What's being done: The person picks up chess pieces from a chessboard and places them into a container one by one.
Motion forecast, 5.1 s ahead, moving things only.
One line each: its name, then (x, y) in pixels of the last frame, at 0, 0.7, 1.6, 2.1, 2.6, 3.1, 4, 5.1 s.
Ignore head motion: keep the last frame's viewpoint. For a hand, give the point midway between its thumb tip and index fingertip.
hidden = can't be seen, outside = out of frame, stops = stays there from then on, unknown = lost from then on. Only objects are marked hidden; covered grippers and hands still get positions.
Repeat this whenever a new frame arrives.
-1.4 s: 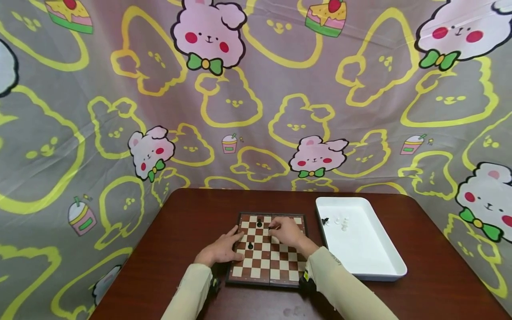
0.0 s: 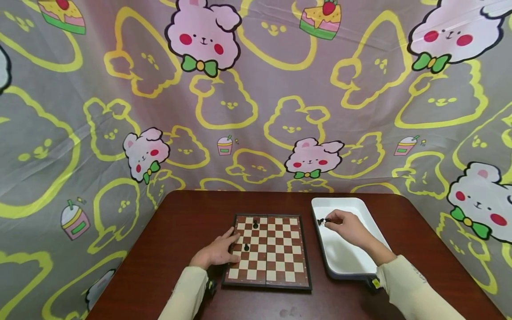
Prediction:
black chess piece: (326, 220) (340, 231) (348, 258) stops
black chess pawn: (247, 246) (247, 246) (247, 246) (247, 246) (247, 246) (248, 247) (249, 245) (295, 220)
right hand: (325, 224) (339, 228) (304, 227) (270, 238) (251, 244) (246, 246) (246, 248) (295, 222)

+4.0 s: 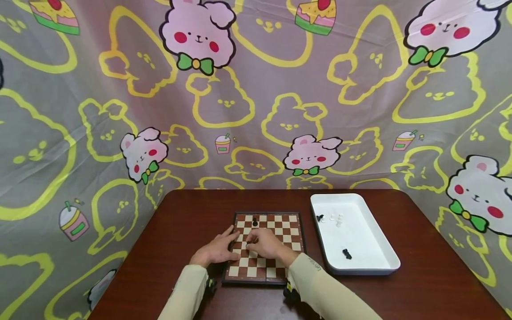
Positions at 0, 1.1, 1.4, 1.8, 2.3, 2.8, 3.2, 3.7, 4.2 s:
black chess pawn: (248, 243) (294, 217) (310, 211) (330, 214) (346, 221) (339, 252) stops
right hand: (245, 246) (293, 219) (310, 214) (329, 215) (344, 221) (346, 220) (330, 216) (295, 216) (266, 220)

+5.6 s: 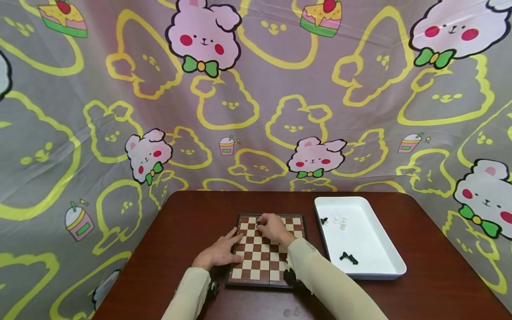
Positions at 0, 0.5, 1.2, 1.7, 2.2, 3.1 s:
black chess piece: (259, 223) (263, 223) (280, 225) (310, 221) (338, 218) (362, 228)
right hand: (256, 225) (259, 226) (277, 229) (307, 225) (336, 223) (358, 232)

